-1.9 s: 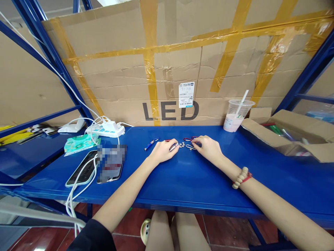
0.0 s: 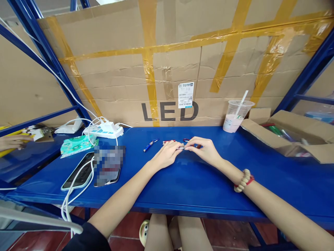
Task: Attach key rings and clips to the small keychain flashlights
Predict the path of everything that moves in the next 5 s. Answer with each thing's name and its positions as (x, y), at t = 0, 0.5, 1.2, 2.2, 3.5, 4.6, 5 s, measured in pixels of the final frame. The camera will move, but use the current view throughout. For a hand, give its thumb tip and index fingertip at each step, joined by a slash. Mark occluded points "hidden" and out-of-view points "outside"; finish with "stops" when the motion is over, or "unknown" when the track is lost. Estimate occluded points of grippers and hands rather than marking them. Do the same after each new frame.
small dark keychain flashlight: (179, 148) (182, 154) (183, 154) (182, 153) (181, 153) (179, 149) (178, 147)
left hand: (182, 149)/(185, 149) (184, 155)/(187, 155) (184, 155)/(186, 154) (183, 154)/(185, 154) (183, 155)/(185, 156) (179, 150)/(183, 150) (178, 149)/(182, 147)
right hand: (186, 147)/(186, 149) (186, 152)/(189, 153) (186, 153)/(189, 154) (186, 153)/(188, 154) (185, 152)/(189, 160) (182, 150)/(184, 155) (184, 147)/(184, 147)

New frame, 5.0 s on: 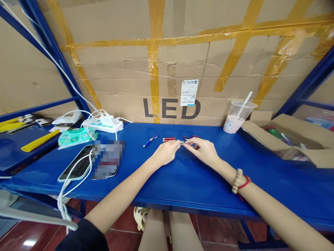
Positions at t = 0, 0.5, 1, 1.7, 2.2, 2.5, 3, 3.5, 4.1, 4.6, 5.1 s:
left hand: (179, 146)/(183, 145) (182, 149)/(186, 146) (184, 154)/(188, 150) (184, 156)/(186, 150) (182, 155)/(186, 151) (181, 151)/(184, 148) stops
right hand: (185, 145)/(185, 145) (187, 143)/(184, 147) (188, 151)/(177, 150) (185, 157)/(178, 156) (185, 158)/(179, 154) (183, 157)/(177, 153) (183, 151)/(178, 146) (183, 151)/(178, 148) (187, 144)/(185, 140) (188, 142)/(186, 139) (190, 140)/(188, 137)

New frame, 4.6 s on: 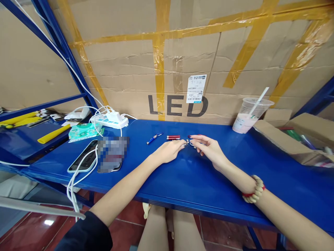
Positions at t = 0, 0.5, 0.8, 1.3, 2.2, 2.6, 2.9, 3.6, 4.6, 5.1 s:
right hand: (191, 141)/(190, 137) (194, 139)/(193, 135) (194, 139)/(194, 134) (191, 141)/(189, 139) (191, 146)/(192, 148) (190, 144)/(192, 147) (190, 144)/(190, 146) (190, 143)/(189, 141) stops

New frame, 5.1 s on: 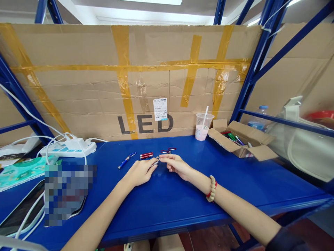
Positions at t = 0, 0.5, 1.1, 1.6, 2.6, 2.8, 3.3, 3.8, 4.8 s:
right hand: (160, 159)/(158, 157) (160, 161)/(157, 157) (161, 159)/(157, 158) (162, 158)/(158, 156) (163, 163)/(159, 158) (166, 164)/(161, 158) (167, 163)/(163, 158) (167, 165)/(163, 159) (174, 163)/(166, 158)

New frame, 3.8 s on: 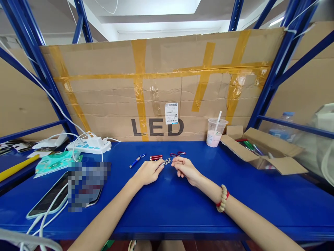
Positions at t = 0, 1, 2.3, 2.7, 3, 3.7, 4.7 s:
right hand: (176, 168)/(172, 161) (184, 167)/(176, 161) (178, 165)/(174, 160) (177, 165)/(173, 161) (175, 165)/(173, 161) (180, 163)/(174, 154) (177, 163)/(175, 157)

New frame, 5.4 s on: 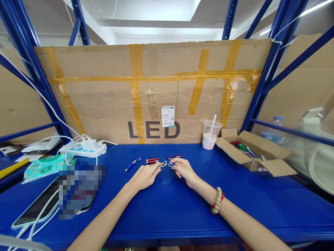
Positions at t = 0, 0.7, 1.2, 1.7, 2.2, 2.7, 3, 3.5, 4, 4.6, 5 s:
right hand: (173, 168)/(170, 163) (172, 168)/(169, 164) (169, 165)/(168, 161) (173, 168)/(167, 166) (174, 170)/(167, 168) (173, 172)/(167, 169) (172, 170)/(167, 168) (171, 168)/(165, 167) (165, 173)/(163, 168) (167, 173)/(164, 171) (169, 173)/(164, 171)

